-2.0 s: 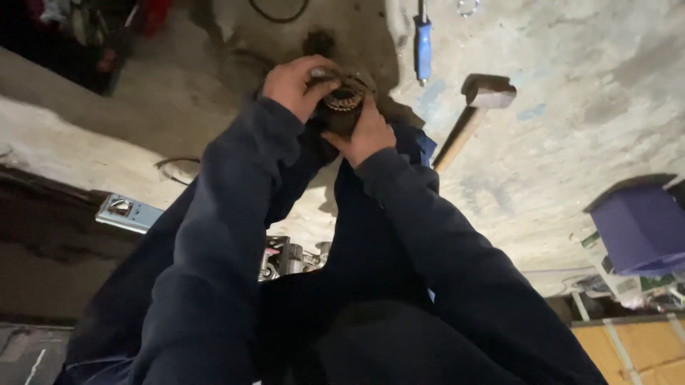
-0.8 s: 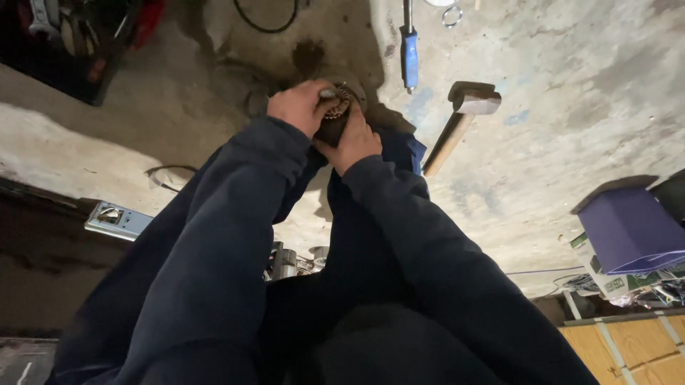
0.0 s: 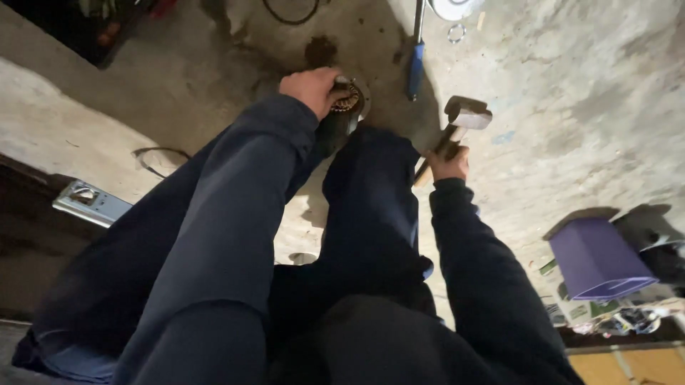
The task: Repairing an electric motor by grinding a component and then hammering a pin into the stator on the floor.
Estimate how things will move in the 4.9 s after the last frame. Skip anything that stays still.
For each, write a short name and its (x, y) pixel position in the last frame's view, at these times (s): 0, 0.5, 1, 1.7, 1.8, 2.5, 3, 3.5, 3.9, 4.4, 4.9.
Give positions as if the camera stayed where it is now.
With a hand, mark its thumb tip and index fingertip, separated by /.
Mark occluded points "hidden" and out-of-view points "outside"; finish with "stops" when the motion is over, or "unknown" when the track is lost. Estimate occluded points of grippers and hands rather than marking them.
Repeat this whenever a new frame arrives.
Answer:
wooden-handled club hammer: (454, 140) (465, 152) (396, 126) (398, 121) (398, 118) (461, 97) (466, 103) (455, 105) (404, 137) (588, 99) (397, 162)
short steel pin: (340, 81) (353, 80) (354, 85) (355, 91) (357, 86) (367, 91) (366, 92) (371, 90) (367, 87) (392, 83) (349, 94)
left hand: (343, 91)/(341, 73) (346, 93)/(351, 74) (346, 92)/(351, 74) (366, 95)/(356, 79) (368, 84)/(358, 74) (374, 92)/(362, 69) (373, 90)/(363, 70) (377, 94)/(367, 71) (380, 94)/(368, 72) (397, 88)/(390, 74) (365, 88)/(352, 91)
right hand: (429, 147)/(457, 144) (453, 170)/(471, 155) (398, 157)/(413, 107) (402, 151)/(418, 106) (404, 152)/(420, 105) (448, 150)/(490, 103) (456, 148)/(498, 108) (453, 152)/(475, 116) (415, 168)/(432, 139) (527, 141)/(574, 116) (387, 182)/(392, 164)

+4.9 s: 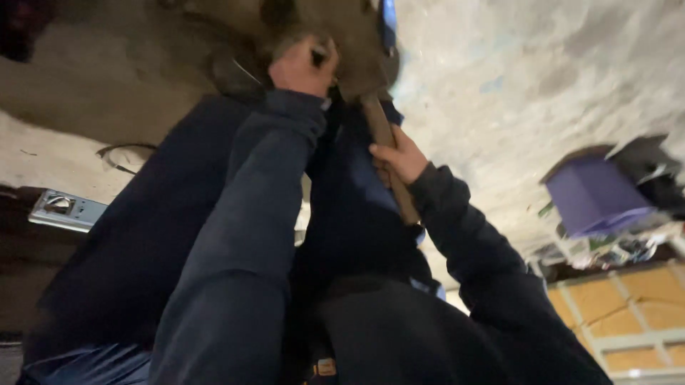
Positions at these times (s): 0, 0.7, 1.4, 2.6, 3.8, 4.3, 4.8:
wooden-handled club hammer: (379, 125) (413, 130) (404, 132) (403, 127) (407, 129) stops
motor stator with copper windings: (317, 71) (316, 90) (311, 84) (316, 81) stops
short steel pin: (318, 56) hidden hidden (306, 70) (235, 21) (240, 19) (314, 67)
left hand: (334, 47)/(321, 52) (324, 123)/(290, 55) (319, 112)/(288, 56) (317, 71)/(322, 56) (255, 20)/(257, 17) (259, 18)/(266, 14) (323, 72)/(327, 52)
right hand: (372, 149)/(376, 128) (403, 149)/(405, 132) (396, 149)/(401, 134) (394, 145)/(401, 132) (403, 141)/(402, 135) stops

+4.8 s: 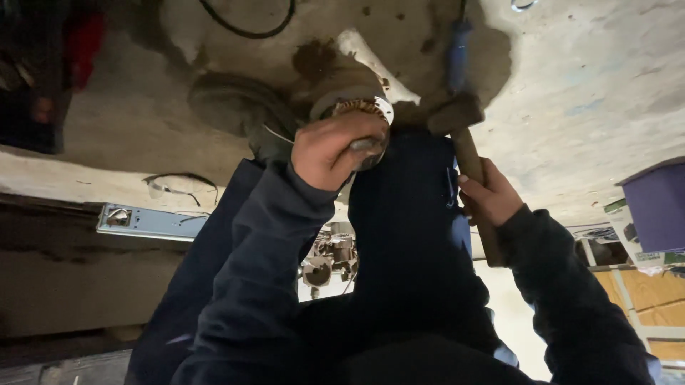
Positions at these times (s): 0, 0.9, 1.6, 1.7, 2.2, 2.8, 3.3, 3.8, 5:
wooden-handled club hammer: (469, 166) (470, 166) (465, 168) (463, 165) (464, 166) (461, 163) (422, 174) (423, 164) (437, 160)
short steel pin: (363, 144) (369, 151) (336, 149) (328, 149) (359, 151) (360, 137) hidden hidden hidden
left hand: (374, 147)/(379, 128) (388, 137)/(381, 130) (355, 134)/(351, 131) (350, 138)/(346, 134) (378, 130)/(373, 129) (373, 119)/(367, 114) (373, 114)/(362, 96) (384, 100)/(364, 71) (405, 96)/(375, 59)
right hand: (461, 179)/(461, 167) (459, 179)/(461, 166) (454, 176)/(456, 157) (454, 177)/(455, 159) (454, 177)/(455, 163) (454, 188)/(467, 155) (432, 201)/(450, 155) (435, 191)/(453, 150) (468, 190)/(483, 157)

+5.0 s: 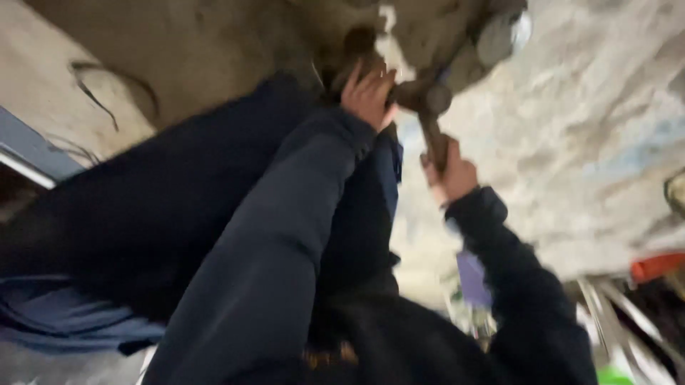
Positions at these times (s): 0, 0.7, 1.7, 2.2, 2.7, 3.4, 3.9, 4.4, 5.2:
wooden-handled club hammer: (430, 130) (618, 164) (531, 132) (473, 129) (456, 159) (442, 163) (436, 157) stops
short steel pin: hidden (396, 90) (398, 88) (383, 87) (355, 103) (330, 52) hidden hidden hidden
left hand: (398, 104)/(392, 70) (397, 102)/(395, 73) (397, 96)/(394, 76) (388, 97)/(386, 77) (373, 109)/(374, 101) (349, 52)/(344, 42) (359, 103)/(337, 83) (352, 124)/(336, 105) (343, 108)/(330, 85)
right hand: (440, 157)/(450, 142) (502, 176)/(516, 153) (502, 167)/(505, 158) (452, 158)/(458, 154) (443, 170)/(439, 167) (436, 164)/(424, 165) (390, 159)/(408, 136) (346, 147)/(383, 109) (351, 138)/(381, 108)

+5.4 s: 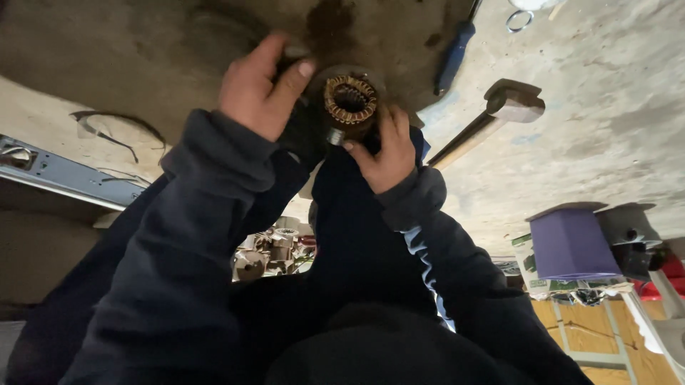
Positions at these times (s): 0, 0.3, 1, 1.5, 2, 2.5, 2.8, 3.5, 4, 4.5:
wooden-handled club hammer: (483, 132) (483, 132) (483, 132) (483, 132) (483, 132) (483, 132) (483, 132) (483, 132) (509, 135) (438, 108)
motor stator with copper windings: (349, 106) (357, 120) (355, 118) (352, 113) (353, 113) (353, 116) (364, 115) (361, 111) hidden hidden
short steel pin: (291, 59) (364, 97) (355, 99) (332, 76) (340, 75) (354, 85) (351, 76) (355, 89) (360, 74) (368, 67)
left hand: (312, 76)/(304, 50) (362, 104)/(377, 78) (359, 106)/(366, 86) (343, 86)/(351, 73) (352, 86)/(359, 70) (359, 95)/(364, 77) (370, 85)/(362, 69) (370, 83)/(366, 59) (372, 77)/(364, 51) (379, 78)/(364, 42)
right hand: (348, 146)/(381, 100) (348, 145)/(380, 97) (346, 144)/(380, 99) (347, 144)/(379, 95) (348, 145)/(379, 95) (347, 145)/(379, 93) (352, 146)/(381, 95) (454, 147)/(473, 142) (483, 170)/(501, 148) (440, 163)/(465, 109)

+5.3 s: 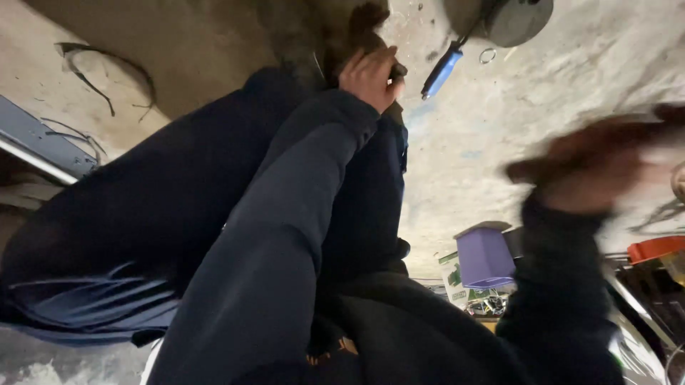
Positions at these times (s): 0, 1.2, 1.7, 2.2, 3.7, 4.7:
wooden-handled club hammer: (642, 139) (445, 146) (436, 140) (448, 132) (427, 149) (551, 176)
motor stator with copper windings: hidden (368, 98) (369, 97) (386, 103) hidden hidden
short steel pin: (396, 71) hidden hidden (397, 89) (393, 88) (380, 89)
left hand: (399, 79)/(395, 50) (371, 122)/(358, 68) (369, 121)/(363, 71) (400, 95)/(401, 70) (394, 93)/(394, 76) (384, 89)/(385, 74)
right hand: (498, 147)/(506, 143) (428, 161)/(428, 164) (420, 160)/(422, 157) (438, 155)/(442, 145) (424, 165)/(432, 156) (516, 187)/(516, 174)

